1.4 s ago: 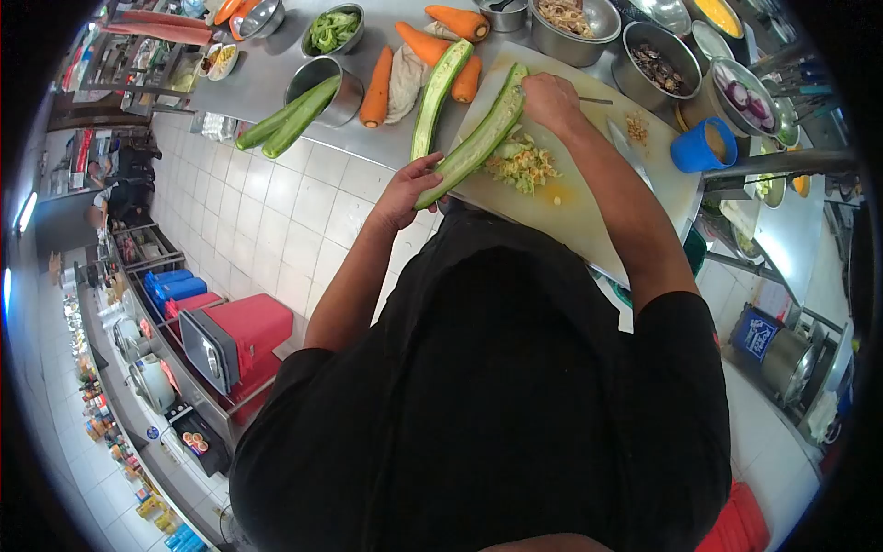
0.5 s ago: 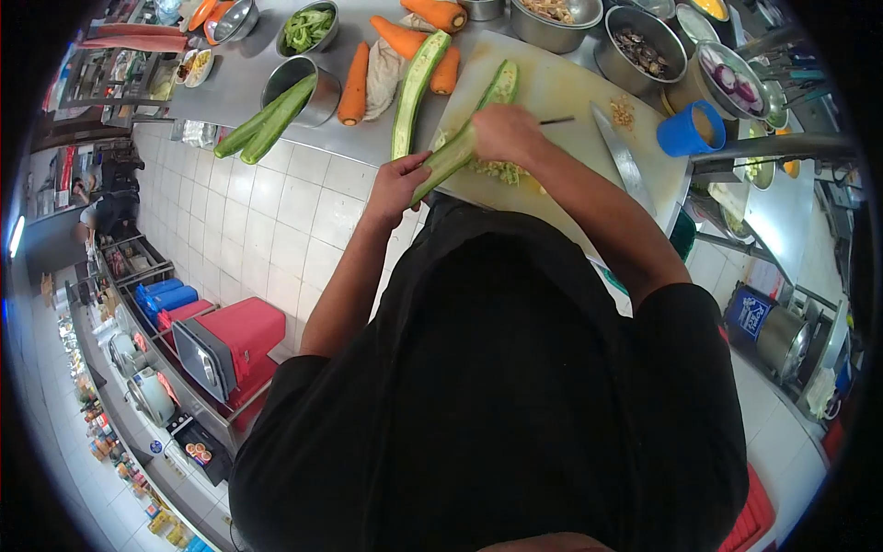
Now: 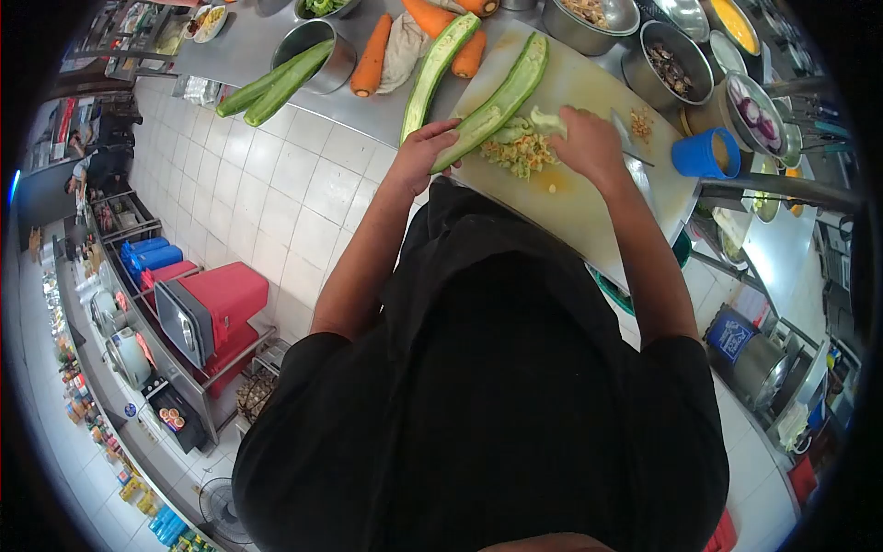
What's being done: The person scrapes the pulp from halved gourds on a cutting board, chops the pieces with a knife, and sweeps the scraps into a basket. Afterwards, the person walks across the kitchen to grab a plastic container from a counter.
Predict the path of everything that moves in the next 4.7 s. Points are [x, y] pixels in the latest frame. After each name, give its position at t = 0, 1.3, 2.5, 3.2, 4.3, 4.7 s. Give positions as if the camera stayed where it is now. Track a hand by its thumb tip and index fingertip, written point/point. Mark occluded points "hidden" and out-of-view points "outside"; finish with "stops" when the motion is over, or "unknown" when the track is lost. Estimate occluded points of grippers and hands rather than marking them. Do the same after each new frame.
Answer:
long green gourd half: [502, 106] [486, 97] [503, 88] [518, 89] [515, 94] [518, 86]
metal spoon: [631, 155] [576, 115] [559, 142] [541, 148] [597, 170] [580, 127]
left hand: [455, 134]/[462, 126] [439, 107]/[454, 107] [446, 89]/[463, 93] [454, 91]/[469, 95] [456, 86]/[476, 94] [467, 86]/[483, 90]
right hand: [563, 137]/[567, 128] [508, 100]/[512, 98] [489, 120]/[500, 110] [462, 135]/[472, 123] [525, 140]/[537, 130] [518, 102]/[524, 100]

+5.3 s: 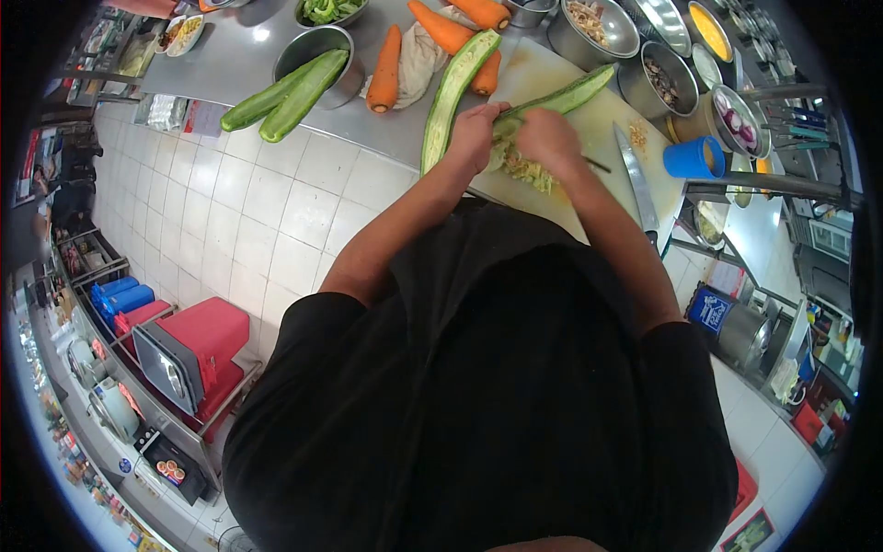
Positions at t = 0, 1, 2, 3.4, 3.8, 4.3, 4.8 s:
long green gourd half: [552, 102] [550, 106] [554, 105] [558, 108] [560, 101] [558, 104] [578, 133]
metal spoon: [592, 161] [573, 157] [602, 154] [617, 186] [571, 169] [534, 131] [587, 155]
left hand: [499, 106]/[512, 108] [492, 98]/[512, 103] [492, 95]/[515, 105] [494, 90]/[521, 101] [495, 91]/[518, 100] [492, 92]/[514, 101] [537, 114]/[541, 115]
right hand: [530, 133]/[532, 130] [505, 142]/[509, 137] [536, 130]/[536, 125] [559, 149]/[562, 155] [498, 146]/[503, 140] [526, 142]/[532, 145] [571, 157]/[575, 168]

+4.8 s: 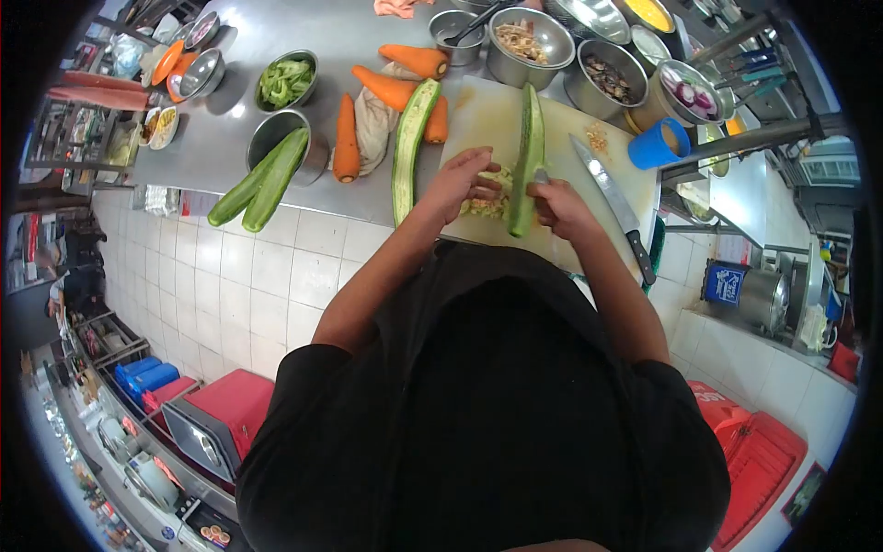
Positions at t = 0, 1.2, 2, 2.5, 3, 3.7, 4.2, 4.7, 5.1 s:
long green gourd half: [528, 159] [468, 127] [456, 120] [468, 115] [476, 124] [498, 108] [486, 116] [495, 103] [488, 110]
metal spoon: [542, 178] [533, 157] [498, 153] [519, 155] [531, 151] [547, 146] [530, 175] [500, 111] [525, 145]
left hand: [483, 153]/[491, 151] [421, 161]/[422, 138] [392, 149]/[415, 139] [407, 142]/[431, 133] [411, 146]/[437, 138] [432, 133]/[454, 127] [425, 138]/[447, 130] stops
right hand: [527, 185]/[534, 194] [458, 152]/[464, 147] [433, 175]/[436, 167] [448, 166]/[456, 159] [442, 188]/[445, 184] [485, 144]/[486, 144] [452, 178]/[458, 165] [442, 153]/[444, 147] [457, 165]/[463, 159]

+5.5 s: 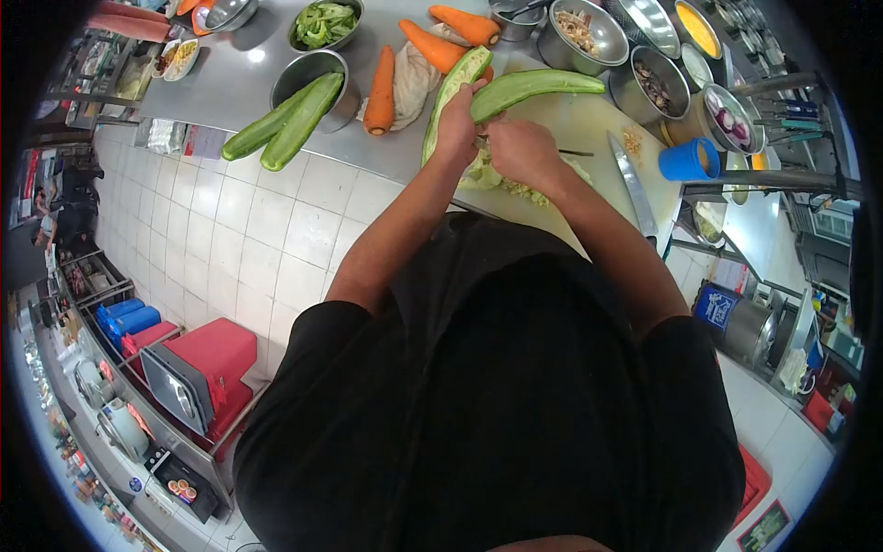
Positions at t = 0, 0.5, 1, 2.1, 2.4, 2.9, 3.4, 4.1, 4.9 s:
long green gourd half: [531, 84] [536, 89] [523, 98] [538, 94] [523, 95] [446, 92] [249, 121] [275, 124] [280, 95]
metal spoon: [568, 152] [626, 113] [602, 114] [615, 162] [562, 159] [565, 164] [555, 159] [568, 166] [567, 161]
tall steel pot: [315, 90] [315, 90] [315, 90] [315, 90] [315, 90] [315, 90] [315, 90] [315, 90] [321, 70]
left hand: [464, 87]/[488, 84] [484, 98]/[497, 94] [482, 100]/[495, 95] [480, 99]/[490, 92] [464, 106]/[475, 92] [359, 123]/[373, 103] [193, 184]/[196, 162] [207, 209]/[221, 171] [255, 125]/[269, 101]
right hand: [501, 145]/[503, 145] [576, 81]/[580, 80] [532, 103]/[537, 98] [543, 158]/[549, 156] [565, 166]/[569, 165] [570, 169]/[575, 173] [560, 163]/[562, 164] [575, 175]/[574, 176] [573, 169]/[572, 169]

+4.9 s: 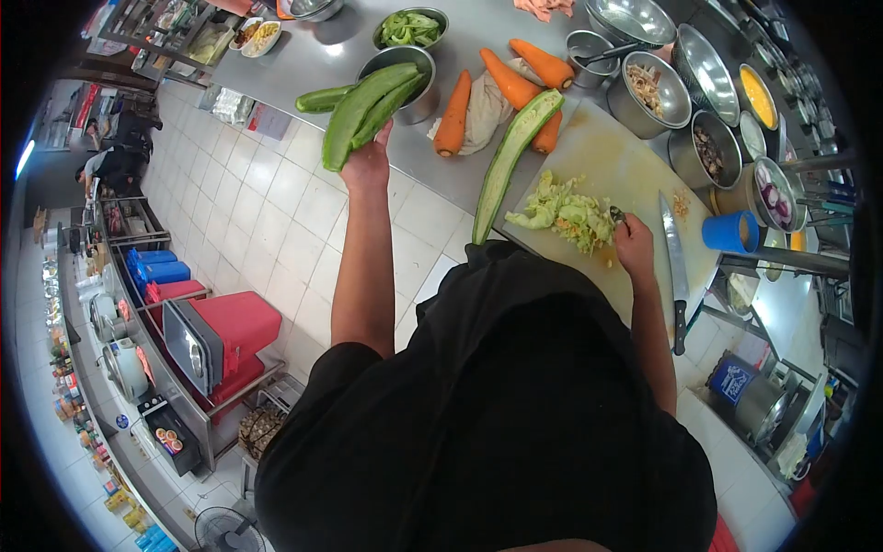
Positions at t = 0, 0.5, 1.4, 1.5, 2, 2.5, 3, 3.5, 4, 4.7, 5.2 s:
long green gourd half: [506, 156] [506, 156] [569, 171] [570, 171] [559, 183] [557, 182] [543, 183] [549, 173] [548, 171] [580, 132] [551, 169]
metal spoon: [617, 215] [630, 220] [625, 176] [617, 153] [646, 175] [625, 205] [652, 165] [647, 175] [647, 180] [595, 140] [637, 143]
left hand: [333, 125]/[349, 104] [397, 149]/[398, 142] [551, 196]/[541, 163] [555, 195]/[543, 164] [552, 204]/[542, 171] [555, 207]/[545, 163] [545, 212]/[532, 171] [544, 205]/[537, 163] stops
right hand: [621, 224]/[620, 224] [633, 230]/[634, 232] [630, 181]/[627, 176] [624, 164]/[622, 160] [598, 169]/[597, 163] [566, 203]/[569, 192] [600, 147]/[601, 147] [598, 154]/[601, 152] [599, 150]/[602, 148] [554, 152]/[557, 151] [589, 145]/[588, 140]

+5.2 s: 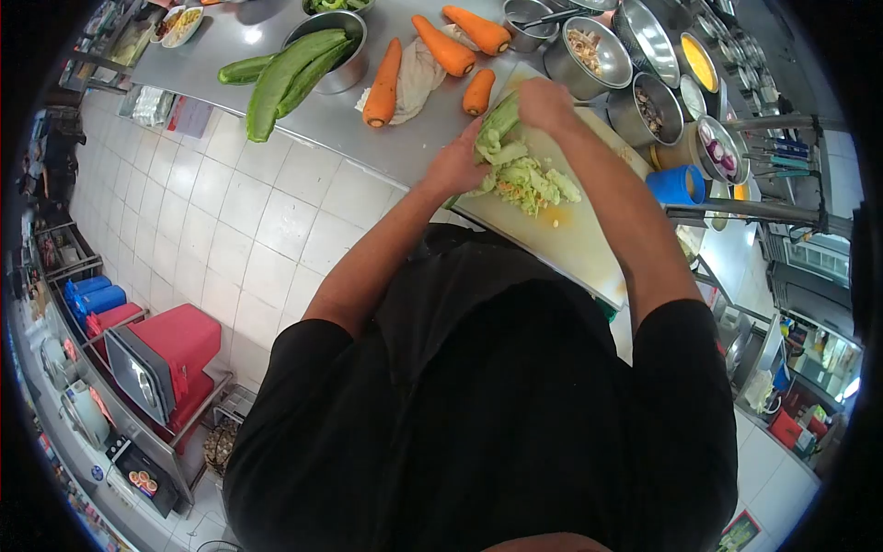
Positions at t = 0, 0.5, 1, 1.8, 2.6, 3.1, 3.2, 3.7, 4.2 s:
long green gourd half: [495, 128] [484, 123] [498, 127] [513, 127] [508, 127] [504, 123] [502, 121] [509, 119] [518, 105]
metal spoon: [579, 102] [543, 150] [574, 127] [579, 156] [584, 156] [572, 155] [570, 156] [567, 175] [565, 156]
left hand: [487, 170]/[475, 123] [475, 176]/[464, 140] [488, 169]/[482, 131] [497, 163]/[494, 126] [497, 168]/[494, 126] [487, 154]/[491, 137] [479, 138]/[485, 129] [471, 131]/[483, 130] [462, 115]/[476, 115]
right hand: [529, 105]/[528, 102] [484, 154]/[490, 149] [506, 147]/[510, 144] [515, 153]/[515, 148] [527, 146]/[526, 145] [512, 149]/[513, 144] [511, 145]/[512, 139] [497, 155]/[509, 142] [496, 140]/[503, 131]

